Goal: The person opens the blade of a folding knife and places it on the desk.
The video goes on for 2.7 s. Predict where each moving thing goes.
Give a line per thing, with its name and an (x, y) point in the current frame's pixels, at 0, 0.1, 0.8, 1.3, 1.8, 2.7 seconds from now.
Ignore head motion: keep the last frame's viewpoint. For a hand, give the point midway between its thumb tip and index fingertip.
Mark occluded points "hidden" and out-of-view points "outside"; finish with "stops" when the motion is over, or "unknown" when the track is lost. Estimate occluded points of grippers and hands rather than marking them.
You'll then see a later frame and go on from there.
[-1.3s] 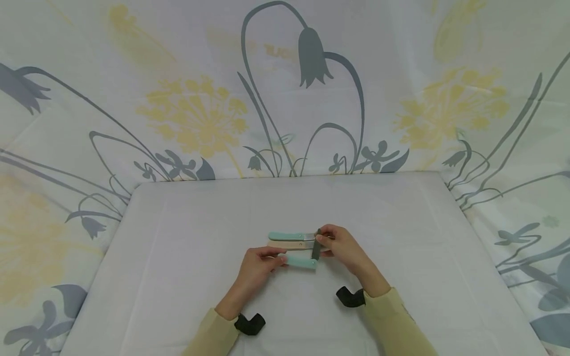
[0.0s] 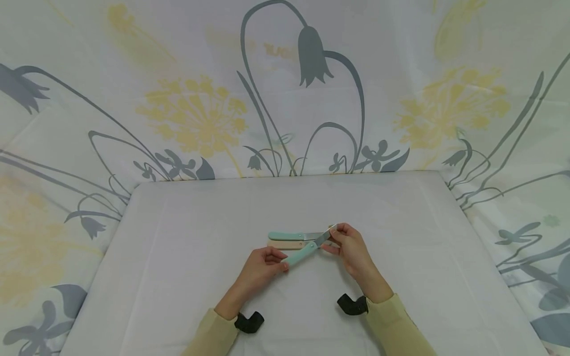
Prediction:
mint green folding knife: (303, 253) (303, 253) (295, 230) stops
left hand: (290, 262) (289, 261) (278, 229) (274, 222) stops

